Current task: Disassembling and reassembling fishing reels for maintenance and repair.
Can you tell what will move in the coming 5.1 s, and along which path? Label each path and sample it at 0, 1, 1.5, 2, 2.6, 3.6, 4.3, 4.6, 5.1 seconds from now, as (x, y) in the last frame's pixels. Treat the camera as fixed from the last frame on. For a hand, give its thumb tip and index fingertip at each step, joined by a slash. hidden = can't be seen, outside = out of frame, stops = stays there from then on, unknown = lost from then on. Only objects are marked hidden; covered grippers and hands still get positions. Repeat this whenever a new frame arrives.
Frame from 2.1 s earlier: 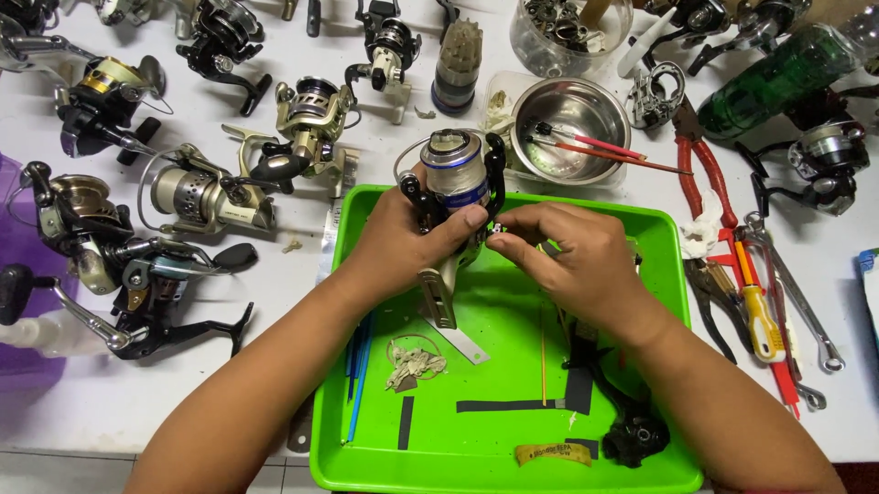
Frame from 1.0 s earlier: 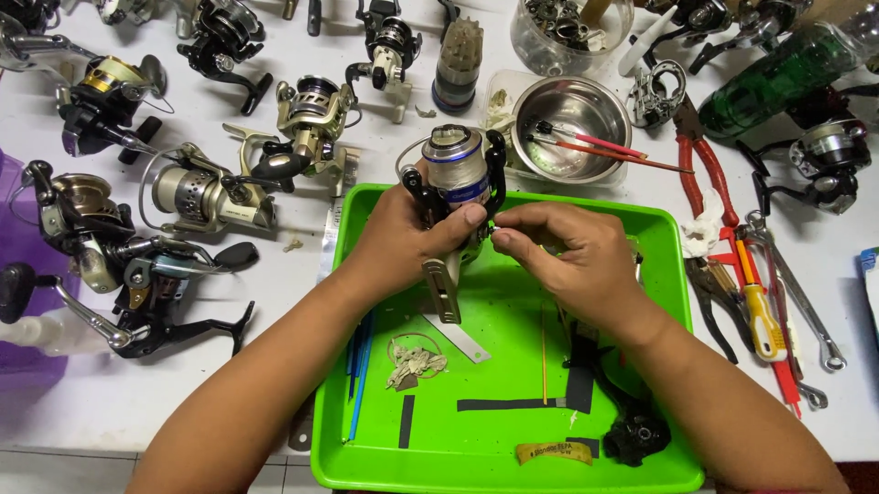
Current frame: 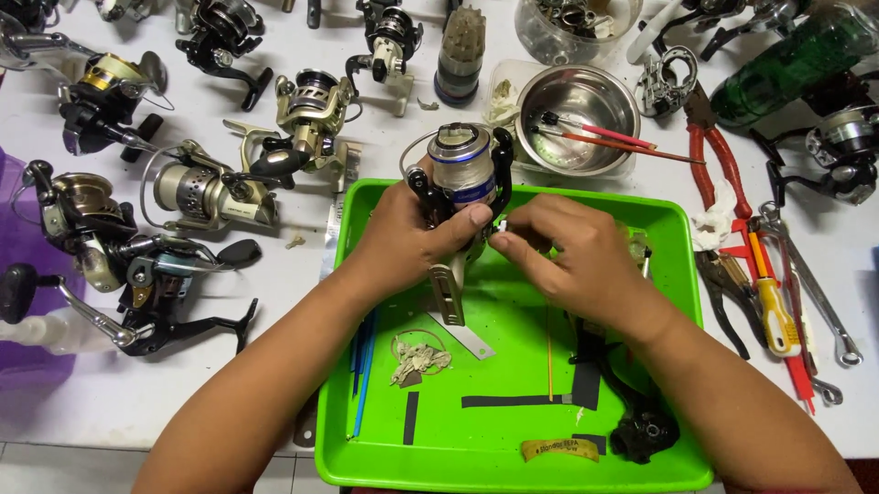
left hand: (488, 204)/(476, 180) (467, 198)/(461, 156) (462, 195)/(460, 151) (475, 199)/(467, 155) (477, 201)/(471, 174) stops
right hand: (497, 234)/(502, 229) (497, 254)/(495, 255) (497, 255)/(494, 239) (534, 223)/(501, 256) (568, 189)/(502, 225) (518, 236)/(488, 306) (527, 236)/(503, 288) (548, 205)/(498, 240) (535, 246)/(491, 298)

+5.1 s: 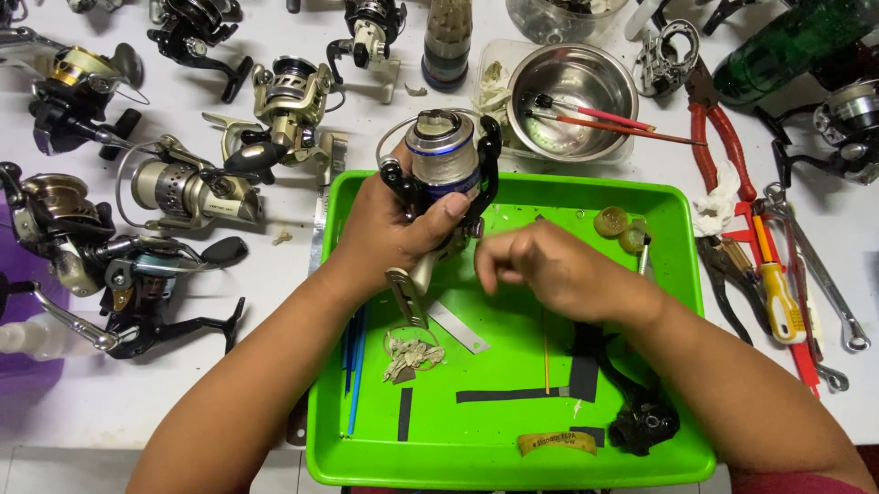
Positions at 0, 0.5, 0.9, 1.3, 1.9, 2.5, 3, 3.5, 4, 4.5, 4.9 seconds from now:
silver spinning reel with blue-banded spool: (442, 189) (443, 193) (446, 196) (449, 194) (448, 194) (443, 184) (448, 186) (458, 201) (463, 202) (444, 178) (529, 164)
left hand: (465, 197)/(456, 155) (468, 195)/(460, 155) (472, 204)/(463, 161) (475, 204)/(462, 161) (476, 202)/(463, 157) (471, 192)/(457, 140) (469, 184)/(464, 149) (481, 214)/(459, 143) (482, 210)/(476, 162) (465, 192)/(440, 124) (525, 195)/(509, 151)
right hand: (526, 236)/(484, 290) (521, 260)/(492, 287) (531, 226)/(495, 287) (511, 225)/(490, 286) (530, 203)/(484, 251) (483, 213)/(486, 201) (487, 210)/(493, 216) (490, 221)/(501, 231) (504, 226)/(514, 230) (512, 219)/(520, 190) (580, 195)/(567, 244)

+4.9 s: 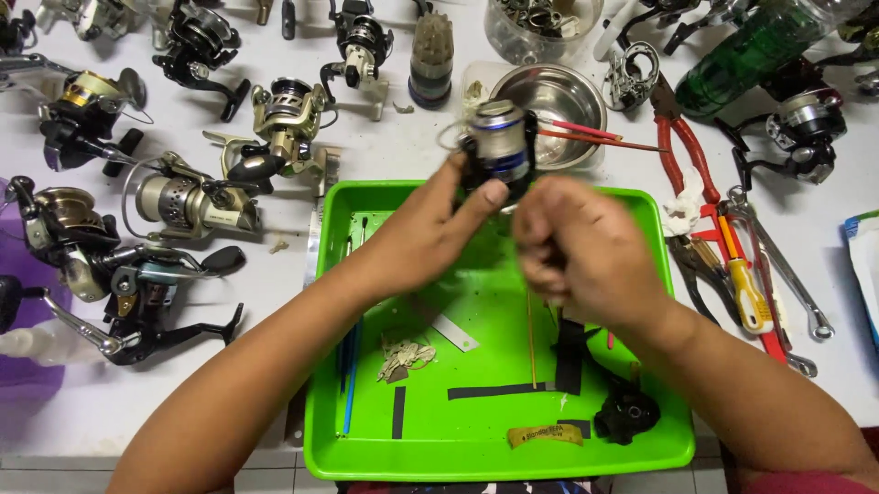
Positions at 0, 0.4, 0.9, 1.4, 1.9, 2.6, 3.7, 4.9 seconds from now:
silver spinning reel with blue-banded spool: (503, 167) (587, 150) (600, 164) (632, 159) (631, 154) (611, 183) (591, 203) (598, 168)
left hand: (500, 196)/(487, 159) (483, 282)/(479, 276) (448, 186)/(481, 151) (315, 99)/(309, 97) (412, 188)/(411, 167) (495, 223)/(500, 167) (476, 198)/(473, 181) (480, 182)/(464, 161)
right hand: (545, 191)/(538, 236) (698, 112)/(664, 175) (720, 156)/(685, 218) (757, 152)/(712, 215) (745, 160)/(704, 218) (707, 181)/(670, 238) (707, 194)/(679, 250) (720, 177)/(691, 233)

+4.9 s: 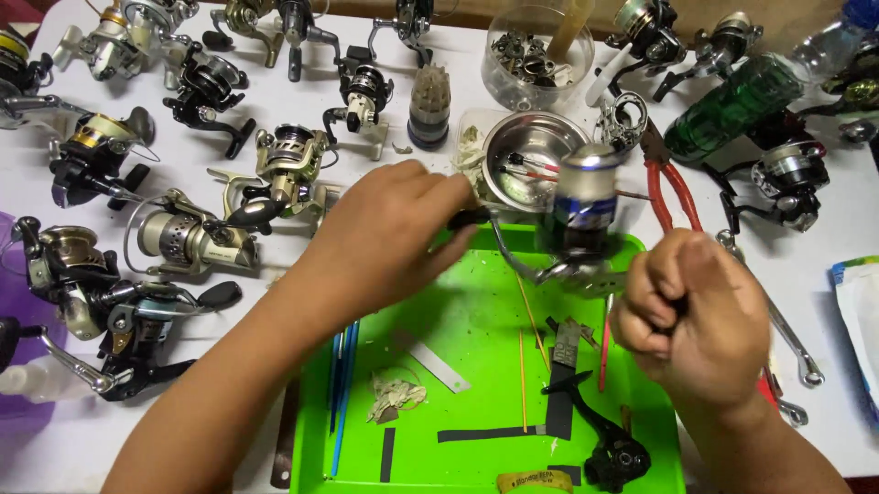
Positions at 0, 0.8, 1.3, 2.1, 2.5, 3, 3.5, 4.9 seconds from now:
silver spinning reel with blue-banded spool: (582, 228) (579, 220) (573, 243) (627, 200) (630, 167) (563, 228) (515, 257) (510, 253)
left hand: (470, 232)/(454, 214) (524, 358)/(493, 339) (440, 317)/(459, 306) (445, 215)/(421, 207) (410, 202)/(414, 185) (396, 172)/(409, 118) (483, 299)/(510, 194) (562, 282)/(551, 219)
right hand: (697, 246)/(672, 296) (686, 235)/(652, 287) (679, 221)/(658, 274) (774, 200)/(736, 266) (797, 164)/(754, 234) (787, 249)/(714, 294) (731, 260)/(665, 302) (666, 282)/(646, 321)

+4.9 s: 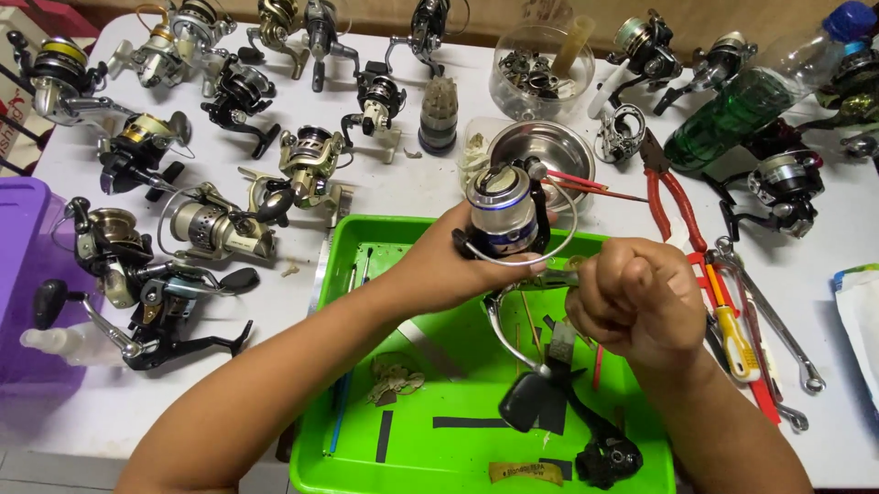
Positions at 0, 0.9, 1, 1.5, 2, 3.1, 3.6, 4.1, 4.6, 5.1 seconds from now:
silver spinning reel with blue-banded spool: (505, 240) (443, 166) (440, 173) (450, 174) (471, 212) (511, 104) (254, 78) (442, 132) (418, 190) (402, 182)
left hand: (552, 267)/(546, 212) (476, 157)/(474, 154) (468, 158)/(466, 154) (464, 170)/(490, 156) (459, 269)/(475, 193) (300, 223)/(308, 124) (271, 90)/(295, 96) (0, 343)/outside (143, 347)/(57, 341) (173, 338)/(135, 315)
right hand: (643, 261)/(630, 304) (572, 262)/(602, 186) (493, 294)/(564, 207) (521, 241)/(466, 222) (484, 282)/(518, 201) (478, 159)/(575, 32) (262, 151)/(298, 26) (397, 232)/(508, 45) (349, 328)/(469, 87) (337, 303)/(456, 89)

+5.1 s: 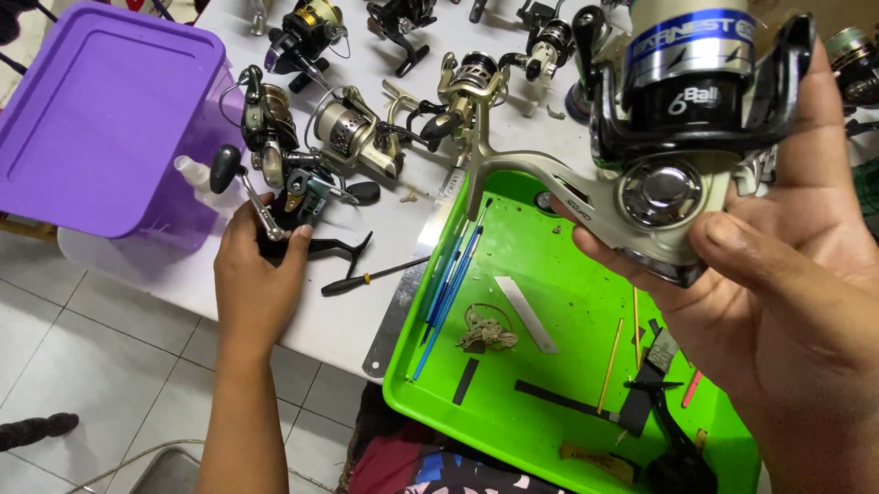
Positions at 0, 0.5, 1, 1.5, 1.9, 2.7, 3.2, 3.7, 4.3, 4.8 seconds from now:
silver spinning reel with blue-banded spool: (684, 126) (592, 113) (367, 163) (329, 171) (342, 152) (365, 142) (390, 147) stops
black spinning reel with teal line: (295, 209) (263, 245) (128, 299) (142, 282) (259, 224) (290, 212) (313, 205) (327, 198) (604, 216) (673, 246)
left hand: (302, 228)/(272, 196) (261, 265)/(234, 232) (119, 322)/(80, 289) (122, 310)/(127, 247) (211, 246)/(210, 166) (263, 232)/(245, 170) (276, 232)/(267, 182) (259, 265)/(271, 182) (326, 217)/(314, 193) (257, 281)/(242, 273)
right hand: (699, 234)/(801, 32) (606, 206)/(697, 9) (356, 236)/(442, 89) (299, 231)/(365, 128) (284, 231)/(373, 130) (327, 241)/(367, 128) (343, 235)/(370, 125) (356, 214)/(359, 142) (667, 236)/(672, 164) (740, 262)/(743, 206)

